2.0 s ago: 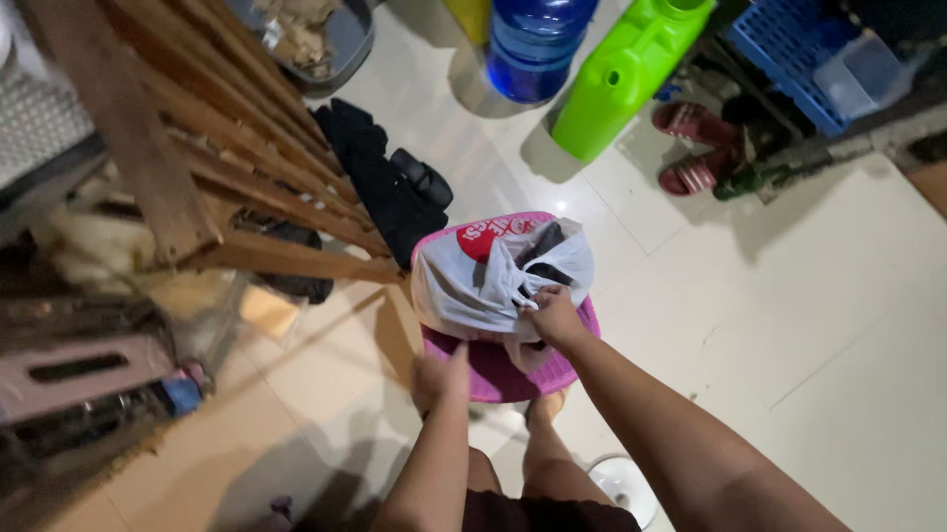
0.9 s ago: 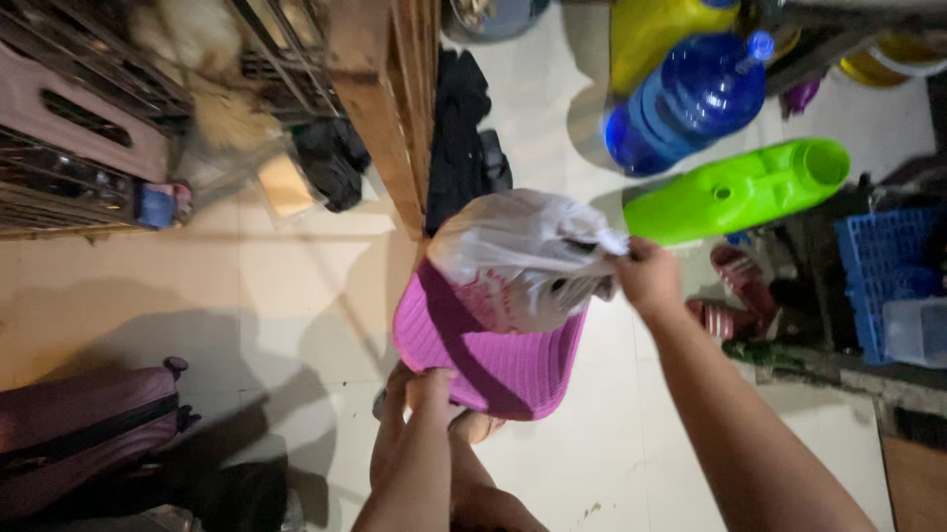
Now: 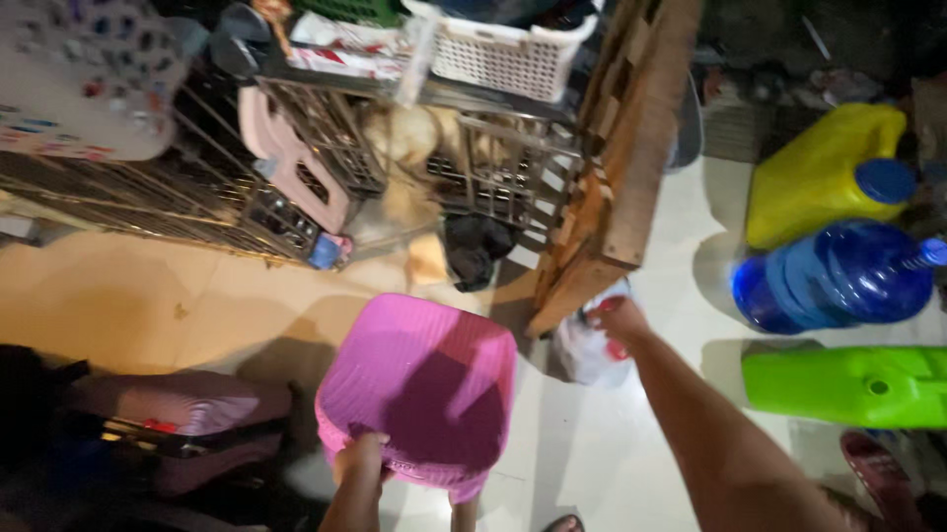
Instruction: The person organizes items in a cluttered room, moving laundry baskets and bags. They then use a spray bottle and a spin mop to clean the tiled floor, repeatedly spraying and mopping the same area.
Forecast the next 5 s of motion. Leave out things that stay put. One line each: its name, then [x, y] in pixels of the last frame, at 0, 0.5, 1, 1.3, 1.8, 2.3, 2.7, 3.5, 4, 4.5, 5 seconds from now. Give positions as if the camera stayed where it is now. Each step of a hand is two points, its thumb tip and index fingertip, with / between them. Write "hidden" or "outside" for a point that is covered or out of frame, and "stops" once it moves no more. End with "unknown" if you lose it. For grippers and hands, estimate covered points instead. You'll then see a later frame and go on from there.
pink plastic chair: [417, 392] [343, 380] [232, 251] outside hidden hidden hidden outside outside outside hidden
left hand: [384, 439]/[376, 452] [296, 435]/[288, 456] [52, 484]/[62, 473] unknown
right hand: [587, 316]/[614, 305] [517, 381]/[517, 361] [403, 275]/[400, 292] [317, 153]/[307, 136] unknown

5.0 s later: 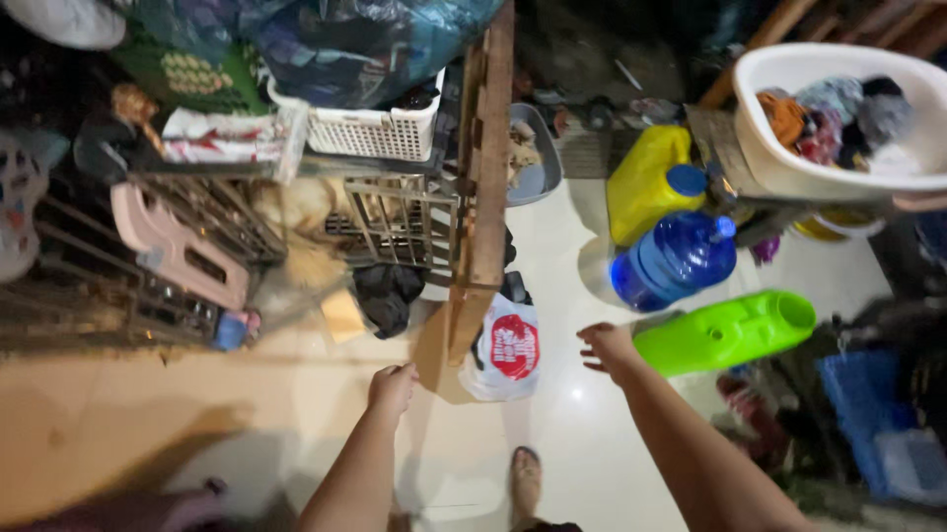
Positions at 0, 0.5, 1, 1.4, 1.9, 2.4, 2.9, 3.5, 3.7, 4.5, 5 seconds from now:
left hand: [418, 364]/[420, 375] [361, 433]/[368, 437] outside outside outside outside outside outside outside outside outside
right hand: [581, 335]/[581, 333] [462, 352]/[463, 350] [293, 511]/[297, 508] outside outside outside outside outside unknown

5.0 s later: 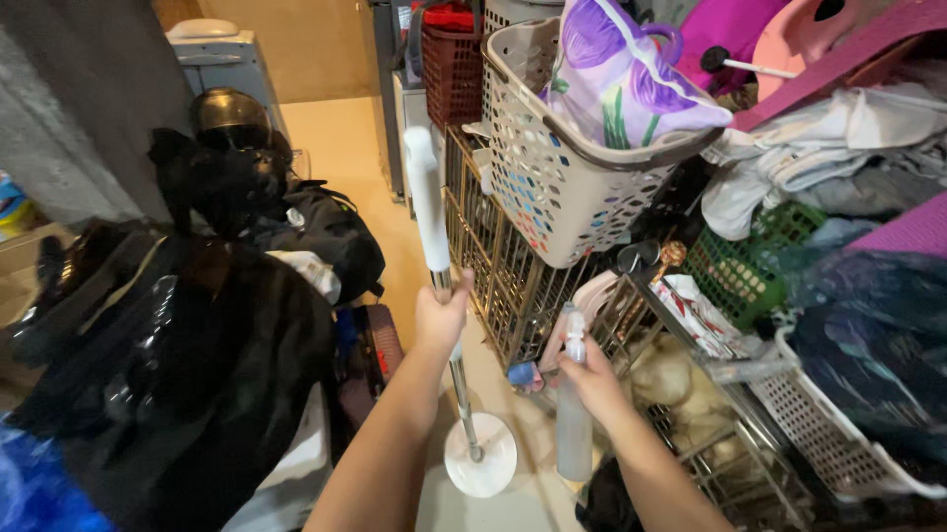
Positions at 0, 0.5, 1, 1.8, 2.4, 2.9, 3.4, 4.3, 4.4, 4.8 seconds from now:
spin mop with round white head: [450, 328] [400, 164] [363, 86] [321, 32] [318, 34] [319, 61] stops
clear spray bottle: [573, 402] [498, 258] [426, 160] [400, 123] [381, 97] [384, 103] [386, 85] [386, 88] [388, 90] [394, 100]
left hand: [468, 277]/[459, 305] [409, 144]/[404, 172] [364, 88]/[371, 111] [321, 56]/[323, 72] [323, 72]/[325, 78] [318, 95]/[322, 100] stops
right hand: [560, 359]/[562, 337] [488, 245]/[495, 231] [412, 153]/[422, 142] [394, 121]/[396, 118] [370, 93]/[372, 101] [375, 103]/[377, 106] [380, 91]/[382, 93] [379, 97]/[381, 96] [380, 98]/[383, 100] [383, 109]/[386, 110]

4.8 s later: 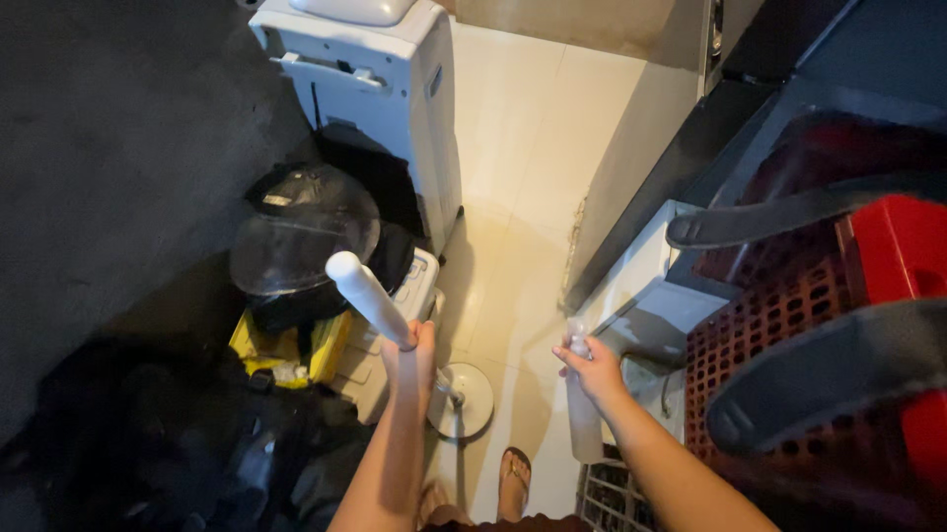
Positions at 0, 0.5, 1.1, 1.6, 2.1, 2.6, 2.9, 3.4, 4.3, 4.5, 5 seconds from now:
spin mop with round white head: [416, 350] [412, 429] [388, 505] [383, 515] [389, 525] [385, 523] [382, 505] [398, 476] outside outside outside
clear spray bottle: [582, 399] outside outside outside outside outside outside outside outside outside outside
left hand: [428, 324]/[421, 350] [433, 398]/[417, 427] [407, 468]/[398, 499] [403, 480]/[396, 507] [412, 491]/[399, 520] [410, 488]/[395, 516] [404, 471]/[397, 494] [424, 451]/[411, 477] outside outside [593, 503]/[576, 500]
right hand: [558, 350]/[565, 344] [559, 452]/[568, 441] outside/[554, 520] [533, 508]/[545, 499] [546, 524]/[554, 511] [550, 530]/[557, 514] [541, 461]/[552, 453] [546, 437]/[554, 424] outside outside outside

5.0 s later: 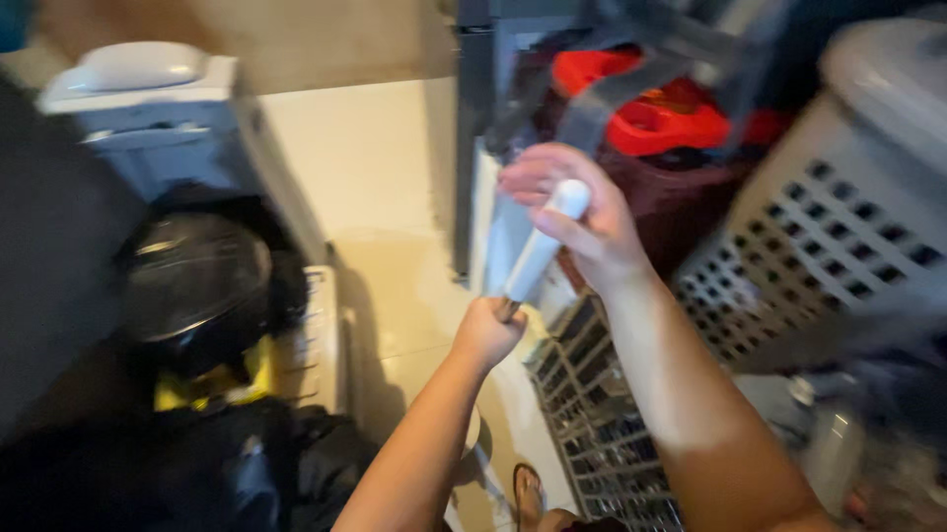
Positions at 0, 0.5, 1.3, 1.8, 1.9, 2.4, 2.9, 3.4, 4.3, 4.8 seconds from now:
spin mop with round white head: [500, 322] [421, 217] [388, 146] [391, 145] [393, 141] [379, 116] [384, 135] [385, 128] [367, 105] [373, 100]
left hand: [518, 314]/[509, 322] [441, 222]/[424, 224] [407, 160]/[404, 166] [418, 164]/[412, 169] [419, 164]/[411, 169] [404, 141]/[395, 146] [407, 152]/[403, 155] [406, 147]/[398, 158] [393, 125]/[390, 127] [395, 124]/[386, 125]
right hand: [544, 217]/[542, 175] [416, 149]/[434, 168] [384, 114]/[389, 114] [386, 93]/[387, 100] [383, 83]/[387, 87] [362, 54]/[365, 61] [373, 91]/[374, 98] [365, 62]/[369, 70] [354, 60]/[358, 69] [350, 27]/[355, 35]

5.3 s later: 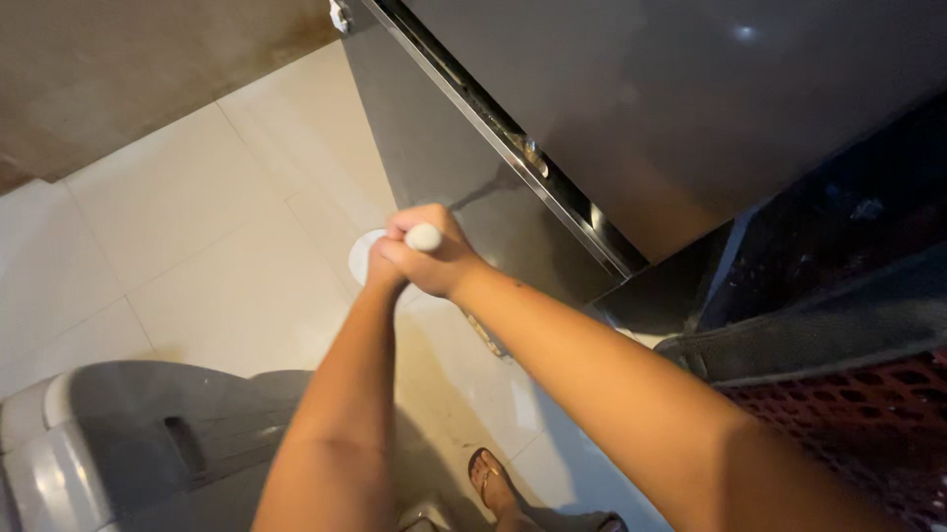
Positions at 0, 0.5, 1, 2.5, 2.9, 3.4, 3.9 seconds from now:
spin mop with round white head: [395, 254] [420, 264] [438, 269] [377, 292] [344, 325] [357, 356] [397, 374]
left hand: [423, 230]/[429, 222] [450, 248]/[443, 238] [460, 261]/[443, 266] [392, 272]/[389, 289] [369, 287]/[354, 279] [387, 324]/[378, 341] [420, 332]/[411, 350]
right hand: [380, 245]/[399, 253] [373, 216]/[405, 233] [363, 193]/[387, 205] [249, 234]/[277, 245] [312, 334]/[333, 334] [273, 334]/[302, 342] [291, 359]/[315, 362]

